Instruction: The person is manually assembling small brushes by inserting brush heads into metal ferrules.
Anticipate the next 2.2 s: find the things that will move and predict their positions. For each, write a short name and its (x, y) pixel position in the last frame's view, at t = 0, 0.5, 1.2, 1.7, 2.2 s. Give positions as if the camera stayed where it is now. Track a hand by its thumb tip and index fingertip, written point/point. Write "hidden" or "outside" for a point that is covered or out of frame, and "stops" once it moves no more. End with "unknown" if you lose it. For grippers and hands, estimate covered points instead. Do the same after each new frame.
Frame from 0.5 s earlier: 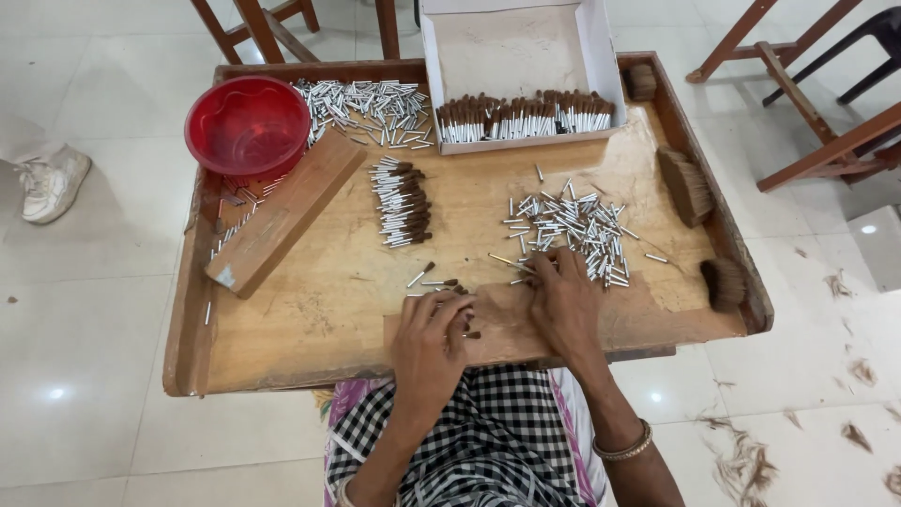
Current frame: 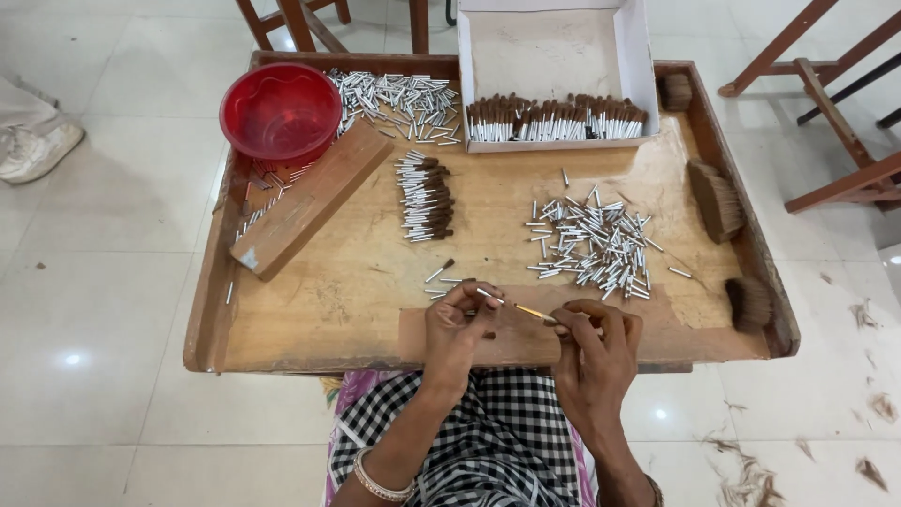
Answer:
thin yellow-handled poking tool: (534, 313) (525, 324) (582, 319) (542, 269) (548, 294)
metal ferrule with brown bristles: (489, 296) (495, 310) (515, 315) hidden hidden
left hand: (497, 300)/(496, 303) (511, 314)/(508, 309) (519, 333)/(524, 324) (455, 314)/(467, 301) (525, 310)/(518, 298)
right hand: (564, 324)/(557, 313) (545, 332)/(539, 320) (550, 321)/(537, 312) (565, 291)/(559, 278) (540, 308)/(533, 297)

